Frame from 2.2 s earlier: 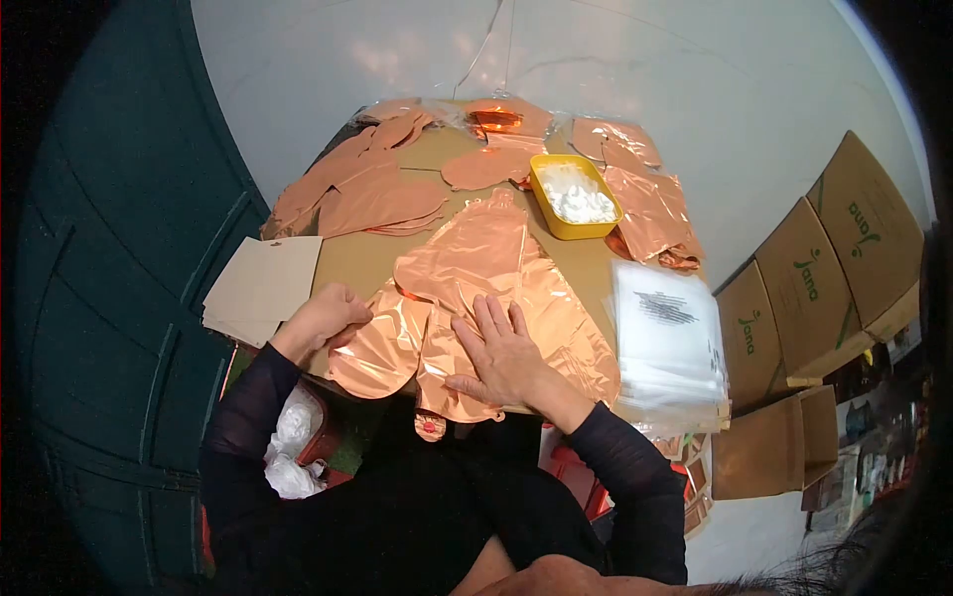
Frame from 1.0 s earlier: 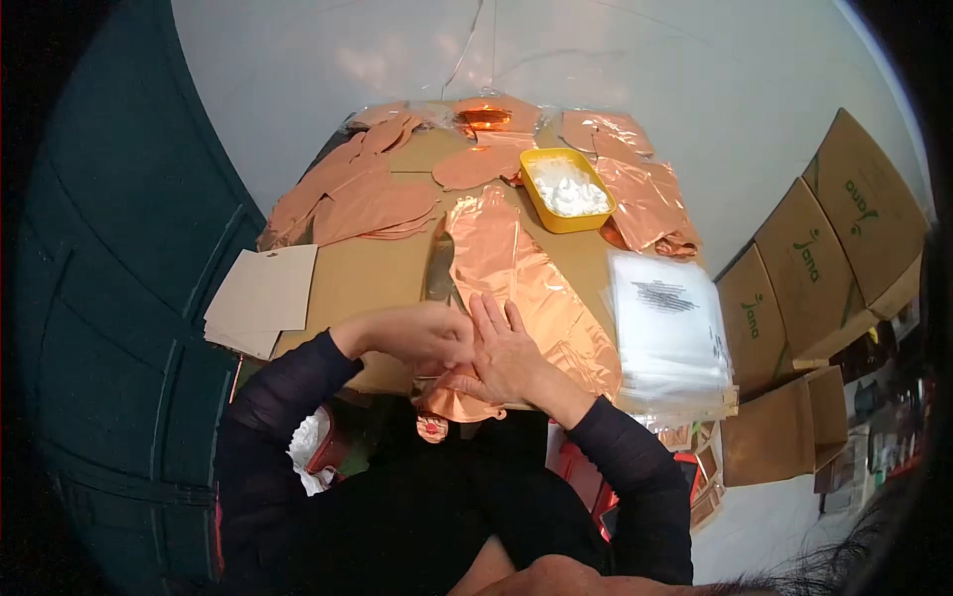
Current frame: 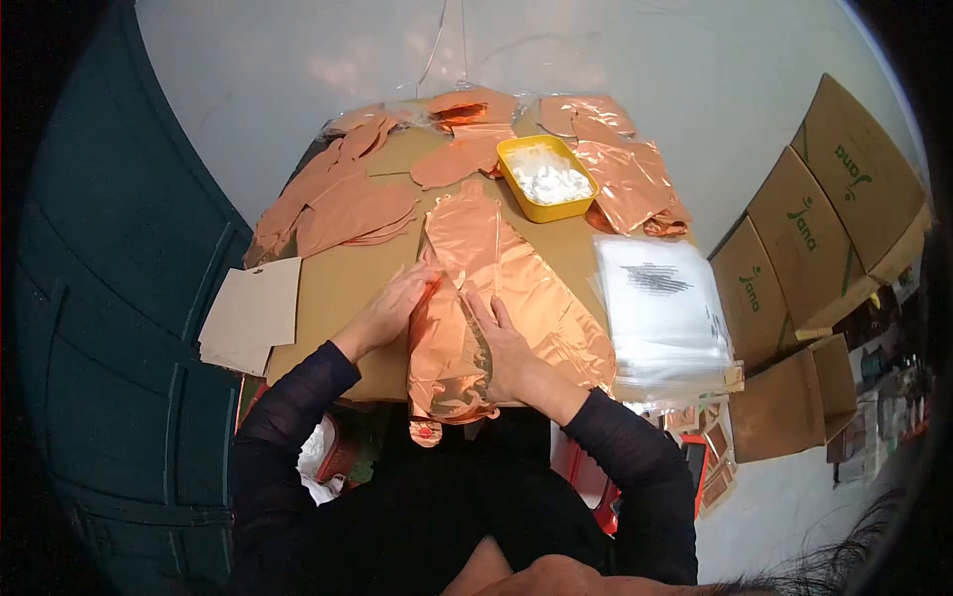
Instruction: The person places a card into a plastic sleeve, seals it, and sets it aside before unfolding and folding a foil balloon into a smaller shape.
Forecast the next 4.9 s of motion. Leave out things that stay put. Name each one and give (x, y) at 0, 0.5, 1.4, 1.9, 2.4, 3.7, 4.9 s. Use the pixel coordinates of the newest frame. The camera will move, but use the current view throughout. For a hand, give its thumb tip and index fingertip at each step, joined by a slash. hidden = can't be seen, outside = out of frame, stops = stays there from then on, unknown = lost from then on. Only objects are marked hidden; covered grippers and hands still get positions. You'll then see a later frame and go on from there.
rose gold foil balloon: (484, 301) (483, 300) (481, 312) (488, 315) (483, 313) (463, 308) (457, 315)
left hand: (417, 284)/(436, 276) (447, 283)/(436, 247) (471, 310)/(456, 255) (475, 317)/(456, 255) (473, 316)/(454, 253) (431, 290)/(457, 252) (442, 283)/(445, 243)
right hand: (465, 388)/(454, 322) (463, 387)/(457, 316) (437, 402)/(433, 368) (497, 469)/(503, 462) (603, 404)/(592, 412) (481, 292)/(500, 259) (487, 342)/(486, 293)

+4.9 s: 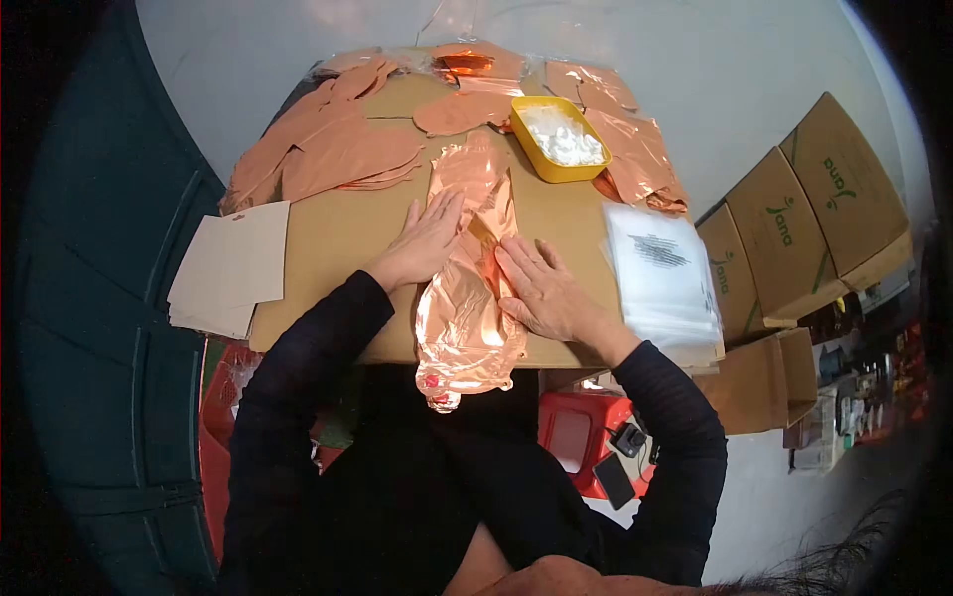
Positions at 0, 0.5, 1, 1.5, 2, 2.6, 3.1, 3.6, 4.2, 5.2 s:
rose gold foil balloon: (469, 271) (470, 270) (470, 263) (472, 258) (471, 264) (469, 265) (466, 272) (457, 290) (457, 234) (458, 237)
left hand: (452, 236)/(457, 193) (419, 285)/(456, 266) (414, 336)/(440, 281) (402, 328)/(443, 276) (406, 334)/(442, 276) (424, 313)/(438, 286) (426, 316)/(427, 292) (430, 335)/(427, 318) (415, 278)/(415, 285) (412, 269)/(407, 266)
right hand: (503, 301)/(503, 249) (503, 302)/(503, 251) (491, 287)/(502, 239) (479, 197)/(502, 167) (502, 378)/(492, 315) (483, 362)/(471, 332) (541, 360)/(531, 296) (501, 338)/(492, 321) (497, 282)/(500, 293) (492, 273)/(515, 234)

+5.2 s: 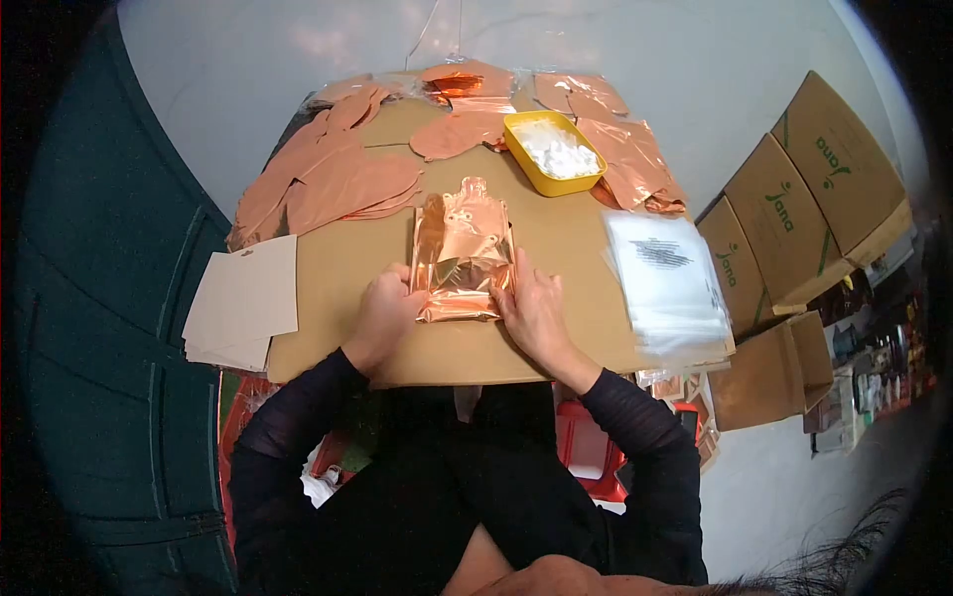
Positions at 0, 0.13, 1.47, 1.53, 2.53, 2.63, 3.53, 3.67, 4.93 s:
rose gold foil balloon: (463, 259) (462, 259) (474, 273) (476, 282) (479, 381) (476, 383) (471, 394) (470, 395) (462, 403)
left hand: (421, 293)/(416, 291) (418, 292)/(407, 271) (477, 329)/(487, 277) (478, 341)/(488, 287) (429, 413)/(420, 421) (428, 417)/(420, 424) (420, 421)/(414, 428) (422, 422)/(416, 430) (407, 405)/(417, 423)
right hand: (499, 291)/(519, 251) (499, 290)/(519, 249) (529, 369)/(533, 346) (527, 396)/(529, 380) (518, 429)/(499, 436) (516, 423)/(503, 423) (523, 398)/(504, 403) (521, 400)/(503, 404) (498, 419)/(496, 425)

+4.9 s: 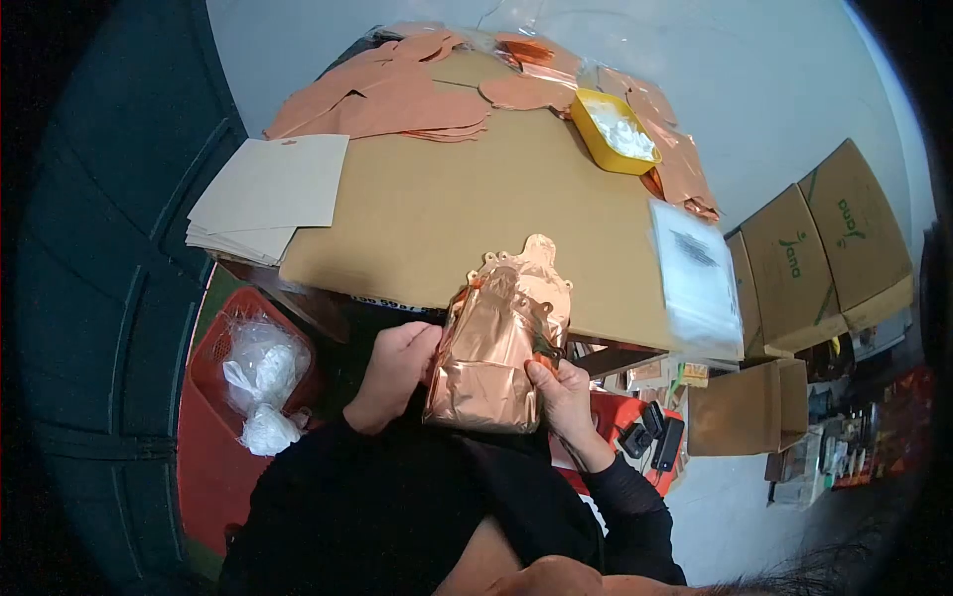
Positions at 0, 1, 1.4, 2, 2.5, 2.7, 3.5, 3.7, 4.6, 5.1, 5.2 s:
rose gold foil balloon: (497, 340) (502, 342) (498, 343) (493, 346) (497, 341) (496, 343) (497, 345) (496, 346) (486, 395) stops
left hand: (438, 330)/(445, 352) (439, 327)/(450, 346) (450, 336)/(450, 354) (446, 333)/(444, 336) (449, 338)/(447, 338) (446, 340)/(454, 343) (453, 343)/(464, 345) (450, 342)/(462, 342) (447, 334)/(460, 333) stops
right hand: (529, 366)/(524, 374) (528, 364)/(520, 369) (527, 368)/(520, 370) (522, 368)/(513, 373) (519, 370)/(513, 381) (519, 369)/(512, 382) (523, 364)/(508, 369) (521, 366)/(508, 370) (532, 375)/(531, 388) (541, 376)/(525, 367) (557, 370)/(537, 341)

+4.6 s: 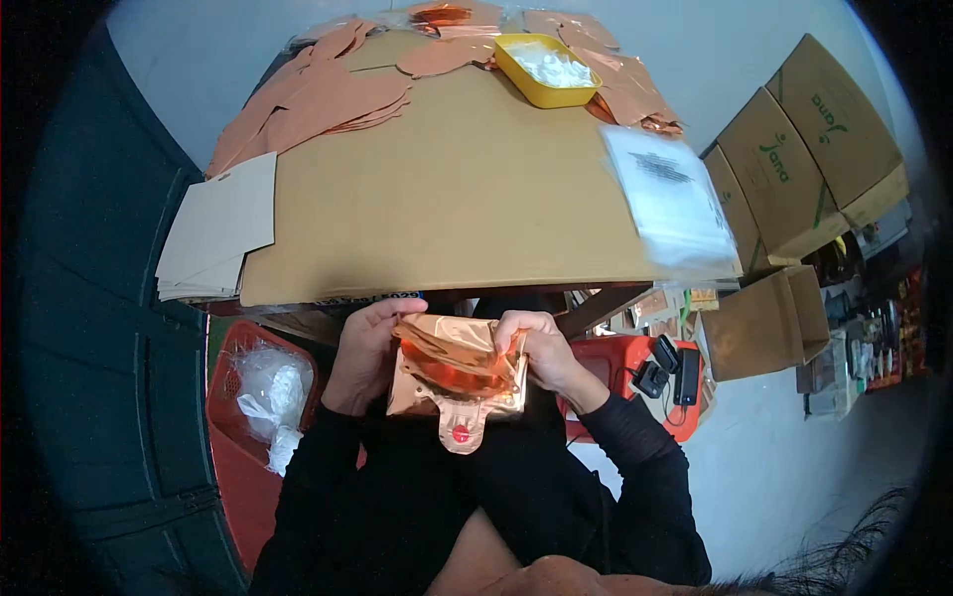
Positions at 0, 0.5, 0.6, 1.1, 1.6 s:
rose gold foil balloon: (459, 370) (456, 366) (455, 366) (455, 364) (455, 339)
right hand: (502, 339)/(504, 353) (510, 339)/(490, 332) (525, 328)/(497, 302) (494, 323)/(505, 350) (501, 298)/(501, 322)

